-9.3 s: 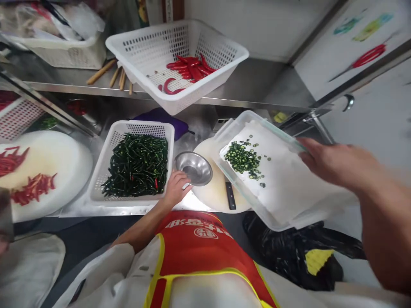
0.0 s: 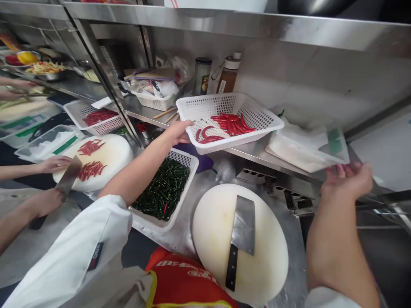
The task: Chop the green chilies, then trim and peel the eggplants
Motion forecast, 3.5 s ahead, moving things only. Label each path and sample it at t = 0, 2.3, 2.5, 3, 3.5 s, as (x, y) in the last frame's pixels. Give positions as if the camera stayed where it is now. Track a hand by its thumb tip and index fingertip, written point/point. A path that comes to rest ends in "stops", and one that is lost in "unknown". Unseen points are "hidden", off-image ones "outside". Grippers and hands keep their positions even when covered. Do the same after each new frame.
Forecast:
white basket of whole red chilies: (228, 121) (160, 173) (164, 171) stops
left hand: (192, 124)/(193, 126) (117, 186)/(105, 193) (154, 204)/(148, 220) (162, 192)/(162, 191) (165, 190)/(165, 189)
right hand: (358, 168)/(349, 167) (203, 203)/(203, 205) (195, 206)/(194, 209) (185, 219)/(182, 221) (185, 219)/(182, 221)

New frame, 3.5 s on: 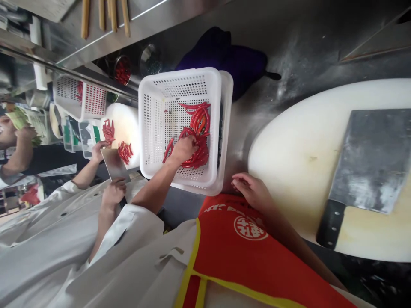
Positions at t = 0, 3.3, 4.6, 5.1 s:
left hand: (196, 147)/(196, 144) (166, 157)/(169, 155) unknown
right hand: (234, 181)/(231, 179) (252, 172)/(246, 168) unknown

